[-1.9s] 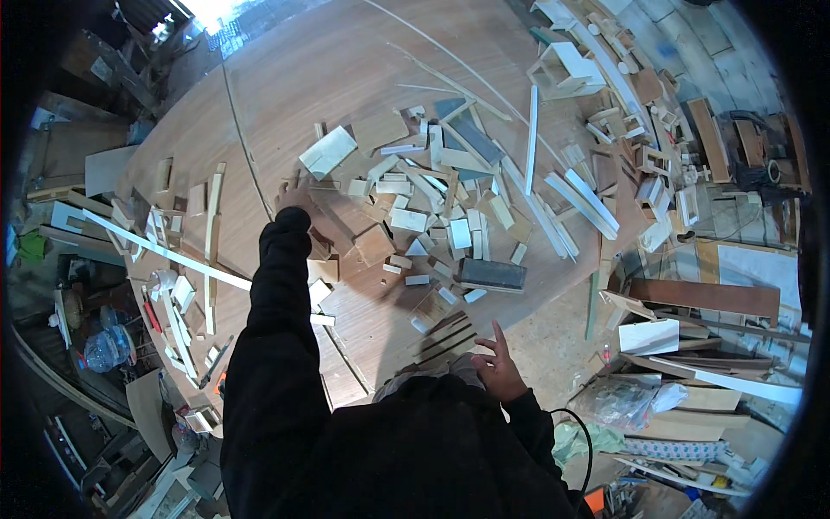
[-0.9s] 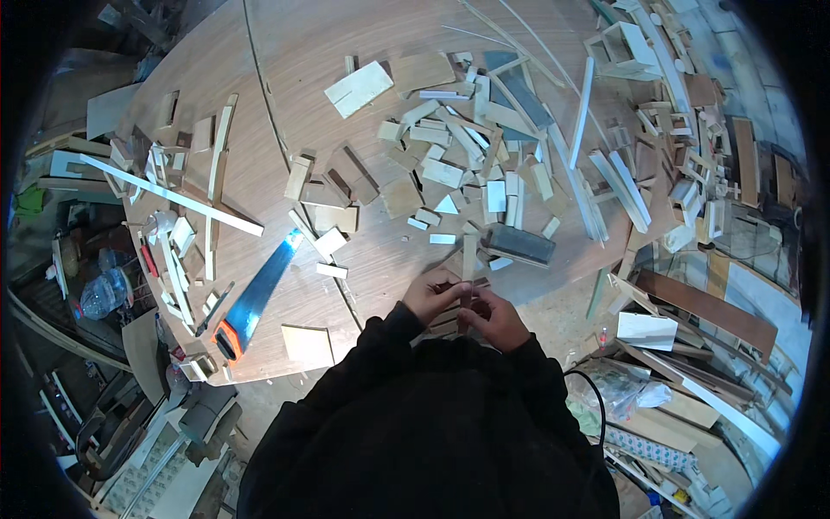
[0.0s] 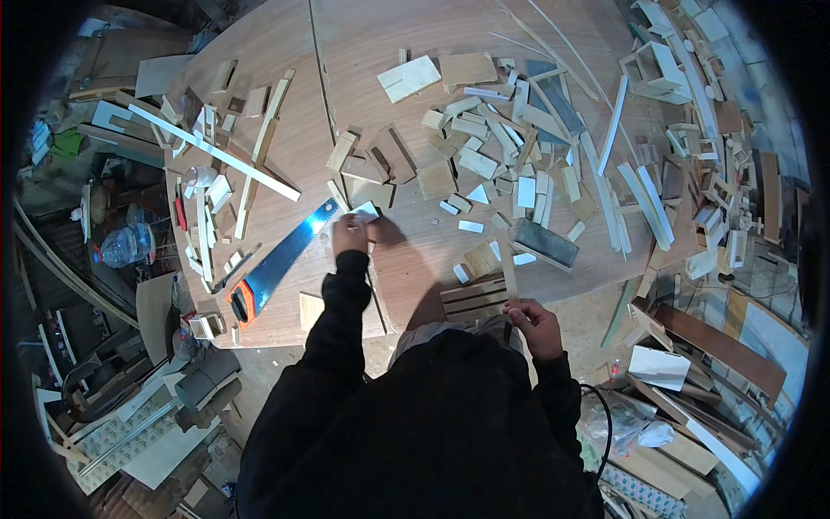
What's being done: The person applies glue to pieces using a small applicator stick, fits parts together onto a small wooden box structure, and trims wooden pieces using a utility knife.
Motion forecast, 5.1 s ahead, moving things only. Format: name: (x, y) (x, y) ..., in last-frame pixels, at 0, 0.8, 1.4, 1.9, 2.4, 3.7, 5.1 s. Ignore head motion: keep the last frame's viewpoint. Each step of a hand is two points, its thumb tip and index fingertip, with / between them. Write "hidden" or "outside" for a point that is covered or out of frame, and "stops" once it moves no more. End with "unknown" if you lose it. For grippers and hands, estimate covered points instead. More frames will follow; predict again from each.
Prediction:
flat brown wooden strip: (508, 270) (510, 300) (462, 310) (507, 304) (521, 305) (595, 468) outside
pale wooden stick: (337, 196) (337, 196) (337, 196) (337, 196) (351, 202) (549, 409) (580, 501)
left hand: (361, 218)/(354, 217) (370, 219)/(358, 210) (386, 224)/(369, 218) (368, 220)/(362, 214) (360, 243)/(362, 223) (526, 389)/(534, 373) (558, 461)/(573, 439)
right hand: (512, 311)/(507, 311) (518, 319)/(512, 320) (502, 316)/(497, 318) (522, 322)/(516, 322) (530, 323)/(523, 323) (555, 405)/(560, 396) (575, 453)/(579, 445)

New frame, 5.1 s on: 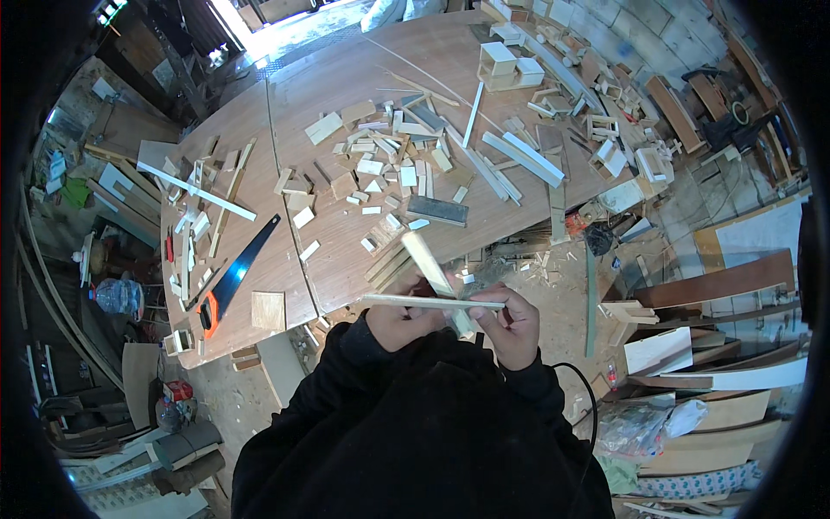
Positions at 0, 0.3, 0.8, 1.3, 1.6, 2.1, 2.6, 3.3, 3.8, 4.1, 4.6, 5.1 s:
flat brown wooden strip: (432, 302) (443, 268) (445, 268) (425, 293) (423, 304) (411, 326) (429, 286) (379, 313) (298, 375) (258, 412) (232, 426) (214, 427)
pale wooden stick: (434, 276) (408, 275) (409, 269) (394, 286) (378, 297) (379, 317) (398, 292) (339, 320) (247, 392) (216, 429) (198, 446) (176, 441)
left hand: (447, 317)/(448, 279) (412, 275)/(423, 265) (393, 256)/(409, 243) (380, 276)/(398, 264) (370, 295)/(394, 285) (383, 328)/(394, 318) (395, 279)/(408, 266) (342, 296)/(350, 300) (251, 372)/(259, 371) (218, 413)/(224, 412) (199, 431)/(203, 429) (184, 432)/(189, 430)
right hand: (473, 312)/(473, 302) (498, 300)/(487, 293) (482, 307)/(482, 302) (450, 328)/(464, 320) (446, 336)/(460, 328) (448, 343)/(463, 334) (447, 333)/(458, 326) (380, 360)/(387, 359) (291, 419)/(297, 412) (253, 450)/(260, 447) (230, 457)/(237, 454) (213, 445)/(218, 442)

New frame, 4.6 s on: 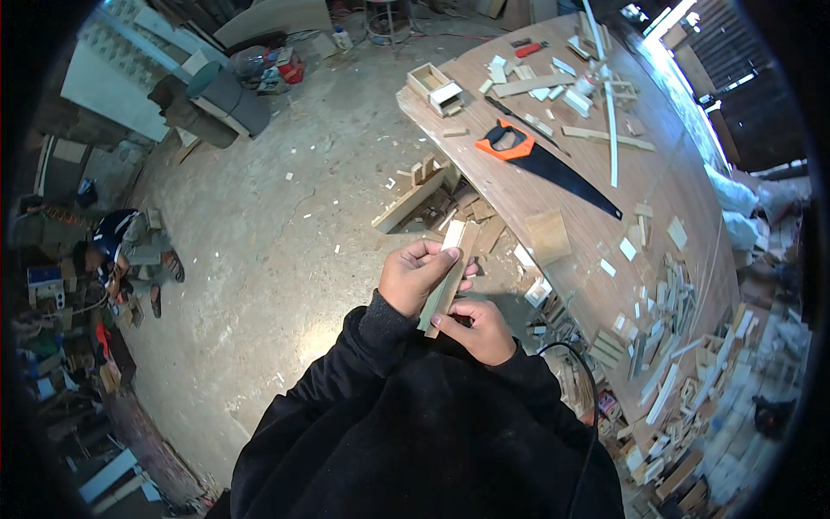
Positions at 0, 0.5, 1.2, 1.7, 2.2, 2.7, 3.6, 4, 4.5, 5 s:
flat brown wooden strip: (453, 278) (406, 206) (328, 139) (403, 114) (421, 122) (414, 104) (415, 106) (412, 102) (415, 109) (415, 109)
pale wooden stick: (441, 272) (392, 213) (221, 178) (241, 116) (285, 66) (334, 44) (359, 25) (360, 22) (394, 34) (441, 66)
left hand: (451, 250)/(455, 254) (391, 188)/(395, 193) (220, 161)/(228, 166) (244, 101)/(251, 107) (294, 56)/(296, 63) (339, 38)/(341, 46) (364, 22)/(362, 29) (367, 18)/(365, 24) (401, 28)/(398, 33) (452, 65)/(456, 70)
right hand: (437, 320)/(440, 321) (410, 261)/(413, 261) (354, 158)/(358, 155) (415, 135)/(420, 136) (437, 144)/(446, 151) (413, 126)/(428, 125) (418, 120)/(426, 127) (421, 124)/(428, 126) (390, 159)/(390, 166) (356, 192)/(353, 195)

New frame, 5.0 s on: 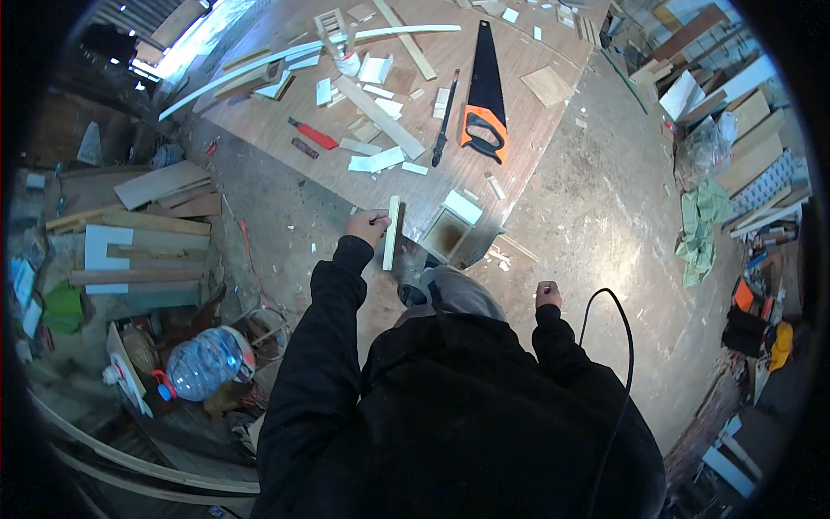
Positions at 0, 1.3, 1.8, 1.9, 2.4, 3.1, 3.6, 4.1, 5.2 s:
pale wooden stick: (390, 234) (436, 222) (438, 221) (436, 221) (434, 221) (429, 217) (429, 213) (417, 196) (548, 328)
left hand: (388, 220)/(387, 214) (436, 211)/(438, 203) (434, 214)/(436, 207) (432, 216)/(433, 208) (428, 222)/(429, 214) (426, 218)/(425, 210) (427, 217)/(422, 208) (415, 209)/(403, 203) (540, 332)/(534, 324)
right hand: (543, 281)/(543, 284) (529, 352)/(525, 354) (507, 344)/(504, 345) (502, 346)/(498, 347) (474, 362)/(470, 362) (475, 337)/(472, 337) (467, 353)/(462, 356) (498, 346)/(496, 346) (575, 334)/(575, 326)

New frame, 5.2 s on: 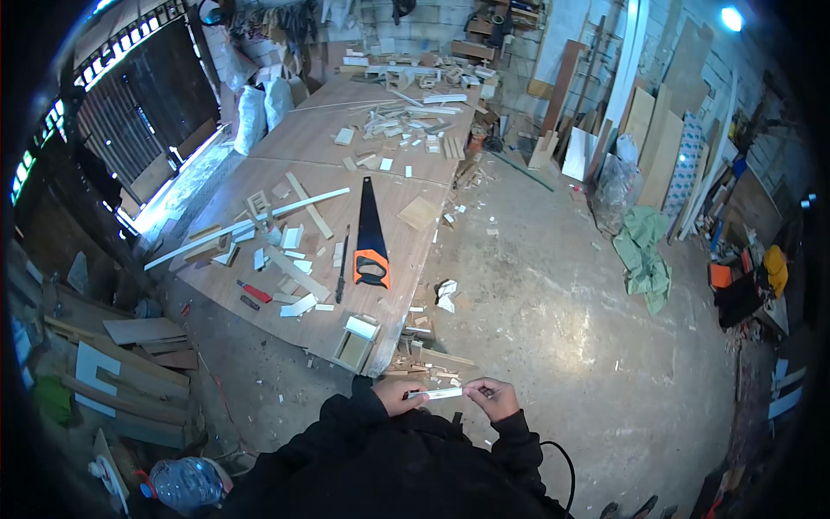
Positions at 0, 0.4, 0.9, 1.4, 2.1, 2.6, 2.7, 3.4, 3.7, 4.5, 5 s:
pale wooden stick: (437, 394) (434, 398) (434, 400) (426, 407) (426, 407) (413, 405) (412, 404) (331, 370) (281, 346) (234, 324) (224, 325)
left hand: (427, 399)/(426, 396) (437, 403)/(436, 398) (439, 406)/(439, 400) (434, 414)/(439, 407) (434, 416)/(428, 409) (419, 413)/(419, 406) (418, 414)/(418, 405) (330, 376)/(336, 365) (279, 351)/(285, 342) (240, 326)/(245, 321) (233, 327)/(235, 322)
right hand: (465, 392)/(464, 386) (452, 398)/(450, 396) (451, 399)/(454, 395) (445, 408)/(444, 404) (441, 407)/(441, 403) (428, 407)/(427, 405) (425, 407)/(426, 405) (346, 369)/(351, 374) (290, 344)/(295, 348) (342, 299)/(349, 296) (344, 298)/(354, 291)

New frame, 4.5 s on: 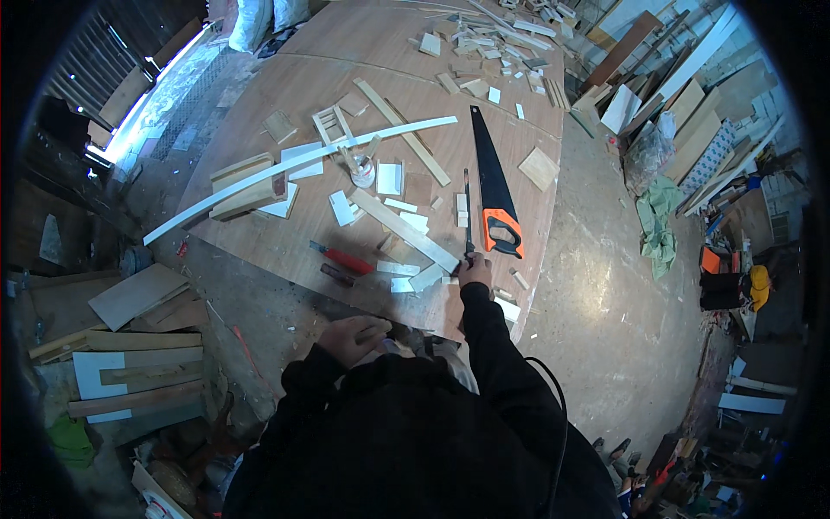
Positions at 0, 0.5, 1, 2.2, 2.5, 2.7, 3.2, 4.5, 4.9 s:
pale wooden stick: (368, 333) (343, 333) (408, 319) (399, 353) (349, 324) (336, 294) (315, 283) (452, 323) (447, 327)
thin dark hand file: (468, 218) (471, 218) (479, 289) (453, 342) (460, 294) (455, 262) stops
red utility knife: (345, 259) (345, 259) (345, 259) (345, 259) (345, 259) (345, 259) (338, 257) (462, 349) (457, 345)
left hand: (384, 338)/(383, 325) (363, 335)/(360, 324) (416, 322)/(418, 310) (407, 359)/(406, 348) (360, 326)/(356, 316) (340, 298)/(342, 290) (314, 284)/(320, 288) (447, 324)/(452, 319) (450, 329)/(452, 324)
right hand: (464, 261)/(470, 257) (465, 260)/(473, 250) (482, 338)/(485, 322) (438, 382)/(454, 364) (440, 328)/(459, 308) (437, 304)/(461, 282) (352, 262)/(350, 250) (453, 369)/(470, 346) (448, 366)/(464, 341)

